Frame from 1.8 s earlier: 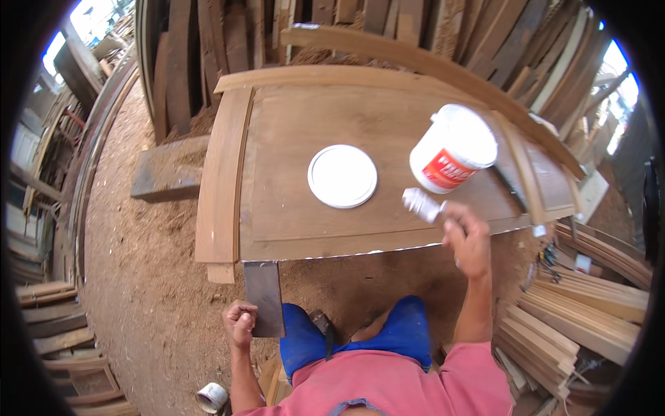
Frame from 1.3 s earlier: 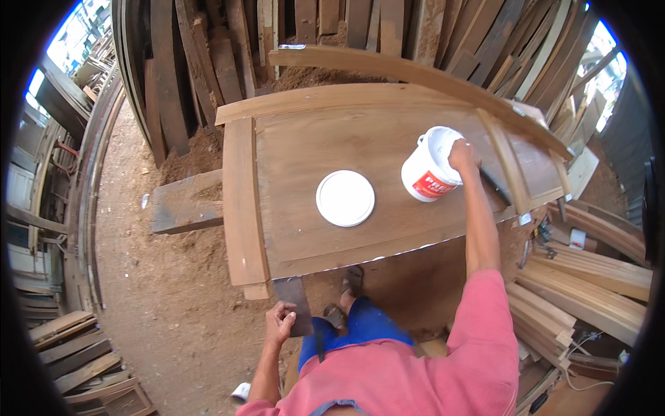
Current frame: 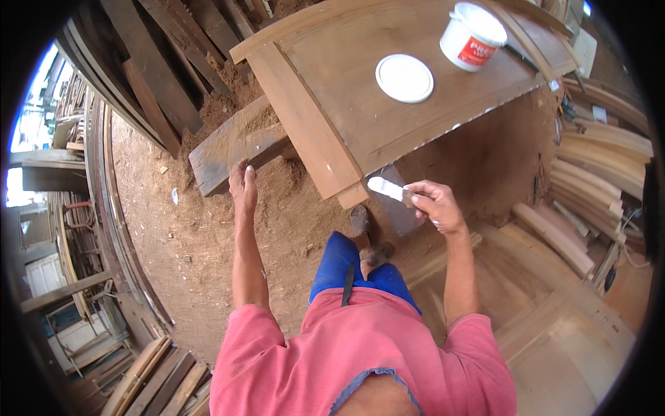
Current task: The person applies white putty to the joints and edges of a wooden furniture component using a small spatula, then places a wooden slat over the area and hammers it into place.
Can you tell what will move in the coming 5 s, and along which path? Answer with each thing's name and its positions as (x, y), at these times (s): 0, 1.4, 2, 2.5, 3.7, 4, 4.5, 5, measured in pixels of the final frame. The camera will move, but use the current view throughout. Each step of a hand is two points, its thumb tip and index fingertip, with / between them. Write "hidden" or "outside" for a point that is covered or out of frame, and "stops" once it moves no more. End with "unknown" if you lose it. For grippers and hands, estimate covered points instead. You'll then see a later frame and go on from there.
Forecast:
small wooden spatula coated in white glue: (396, 192) (369, 208) (359, 214) (348, 204) (345, 211) (317, 211) (321, 215) (348, 220)
left hand: (249, 168)/(244, 160) (247, 137)/(242, 132) stops
right hand: (413, 197)/(406, 191) (371, 224)/(377, 216) (351, 231)/(356, 225) (339, 218)/(345, 213) (334, 220)/(338, 218) (304, 221)/(310, 221) (309, 223)/(313, 220) (338, 229)/(341, 228)

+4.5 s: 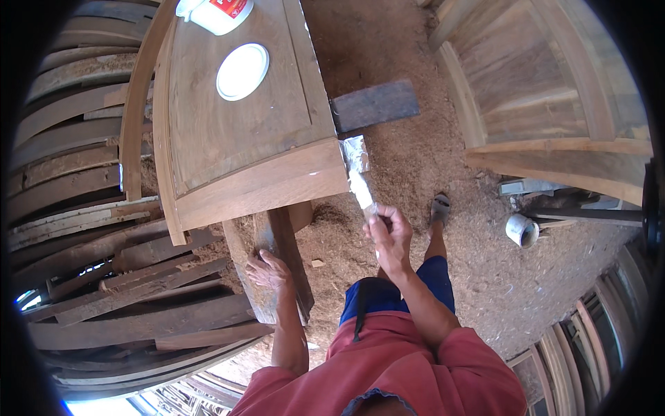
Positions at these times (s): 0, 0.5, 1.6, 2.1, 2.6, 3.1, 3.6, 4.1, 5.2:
small wooden spatula coated in white glue: (366, 201) (383, 171) (369, 181) (379, 170) (386, 190) (384, 188) (352, 190) (344, 192) (344, 179)
left hand: (262, 249)/(254, 253) (262, 250)/(251, 253) (263, 251)/(254, 253) (260, 252)/(253, 254) (261, 252)/(252, 255) (254, 258)/(245, 261) (247, 265)/(237, 263) (240, 267)/(243, 263) (239, 266)/(238, 263)
right hand: (371, 218)/(369, 212) (390, 186)/(390, 183) (391, 185)/(387, 182) (399, 180)/(394, 175) (405, 183)/(400, 180) (397, 193)/(393, 190) (362, 204)/(358, 199) (357, 209)/(352, 205) (353, 201)/(356, 188)

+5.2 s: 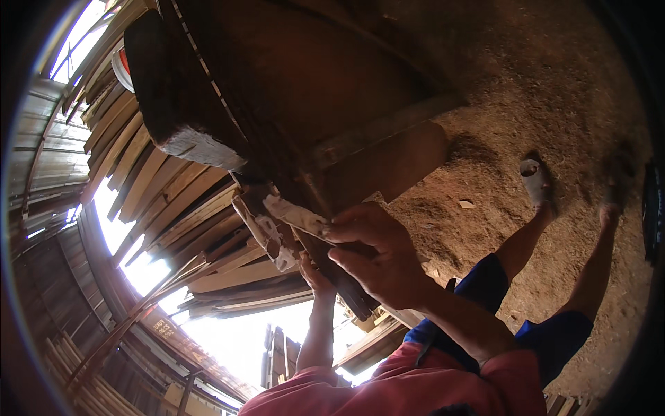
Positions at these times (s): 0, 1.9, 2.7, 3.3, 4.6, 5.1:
small wooden spatula coated in white glue: (310, 223) (300, 231) (304, 267) (324, 268) (291, 204) (289, 233)
right hand: (334, 255)/(330, 240) (326, 267)/(324, 245) (320, 289)/(318, 274) (346, 302)/(347, 283) (328, 234)/(321, 217) (324, 251)/(317, 248)

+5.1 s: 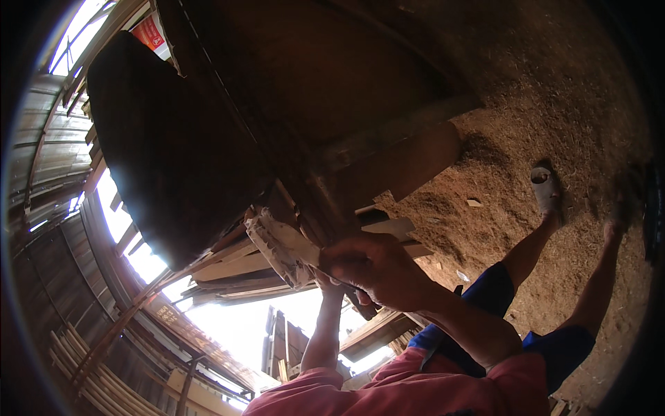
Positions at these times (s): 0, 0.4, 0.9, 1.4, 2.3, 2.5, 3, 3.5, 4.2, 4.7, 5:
small wooden spatula coated in white glue: (301, 246) (310, 231) (337, 282) (313, 282) (286, 244) (397, 239) (254, 214) (186, 151) (134, 113) (127, 69) (139, 87)
left hand: (314, 257)/(329, 243) (312, 256)/(326, 240) (323, 256)/(322, 245) (321, 253)/(327, 245) (335, 246)/(335, 242) (337, 246)/(335, 241) (337, 246)/(333, 242) (334, 247)/(333, 243) (330, 231)/(345, 211) (337, 236)/(358, 227) (352, 228)/(371, 210)
right hand: (337, 266)/(329, 261) (349, 259)/(339, 240) (367, 292)/(362, 279) (363, 324)/(346, 306) (285, 284)/(297, 264) (408, 266)/(417, 259) (241, 316)/(267, 288) (157, 149)/(162, 137) (106, 104)/(119, 95) (109, 73)/(126, 56) (129, 98)/(147, 74)

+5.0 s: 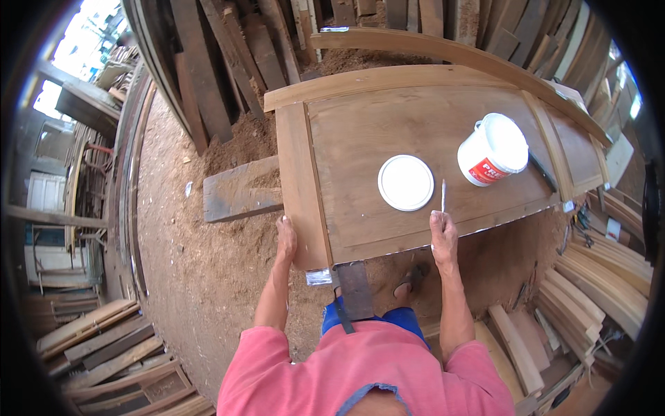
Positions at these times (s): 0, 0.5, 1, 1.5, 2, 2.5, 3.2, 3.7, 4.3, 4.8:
small wooden spatula coated in white glue: (443, 203) (465, 198) (460, 172) (445, 160) (437, 159) (446, 145) (527, 128) (520, 120) (517, 120) (573, 103)
round white plastic lid: (405, 182) (405, 182) (405, 182) (405, 182) (405, 182) (415, 168) (499, 145) stops
left hand: (285, 219)/(290, 215) (324, 197)/(301, 188) (311, 146)/(289, 139) (305, 121)/(281, 120) (337, 163)/(322, 160) (383, 176)/(379, 173) (473, 154)/(463, 140) (481, 153)/(466, 134) (480, 156)/(463, 138) (484, 154)/(461, 142)
right hand: (439, 212)/(435, 218) (464, 211)/(465, 218) (458, 182)/(459, 191) (444, 170)/(444, 175) (440, 171)/(440, 175) (441, 159)/(448, 161) (521, 141)/(526, 143) (519, 135)/(524, 137) (518, 136)/(523, 136) (557, 103)/(553, 105)

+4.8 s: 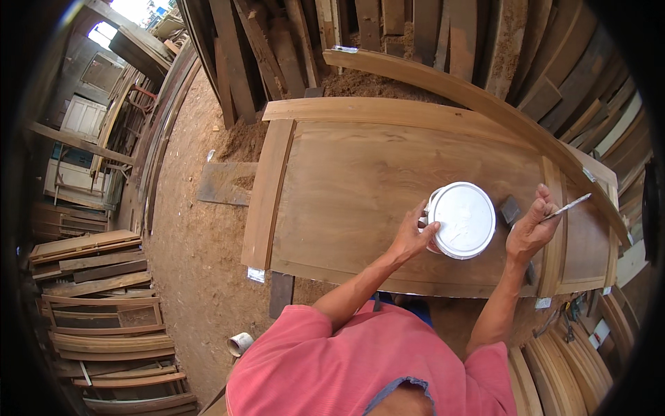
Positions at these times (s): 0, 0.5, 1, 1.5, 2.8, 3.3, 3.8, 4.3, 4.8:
small wooden spatula coated in white glue: (565, 208) (490, 193) (473, 226) (479, 249) (463, 374) (475, 380) (502, 378) (530, 356) (533, 339)
round white plastic lid: (462, 218) (460, 216) (465, 218) (469, 220) (471, 377) (482, 382) (506, 381) (534, 356) (536, 341)
white glue bucket with red label: (455, 222) (454, 219) (462, 222) (467, 227) (469, 375) (482, 380) (505, 380) (534, 355) (534, 341)
left hand: (437, 223)/(424, 201) (431, 198)/(435, 200) (446, 198)/(440, 189) (431, 226)/(422, 221) (523, 301)/(518, 302) (547, 317)/(542, 318) (566, 310)/(561, 312) (550, 313)/(545, 313) (526, 319)/(518, 319)
right hand: (541, 201)/(541, 199) (489, 214)/(505, 202) (489, 219)/(510, 202) (473, 219)/(476, 218) (468, 381)/(463, 380) (477, 386)/(474, 386) (504, 384)/(502, 383) (530, 360)/(527, 361) (533, 345)/(530, 346)

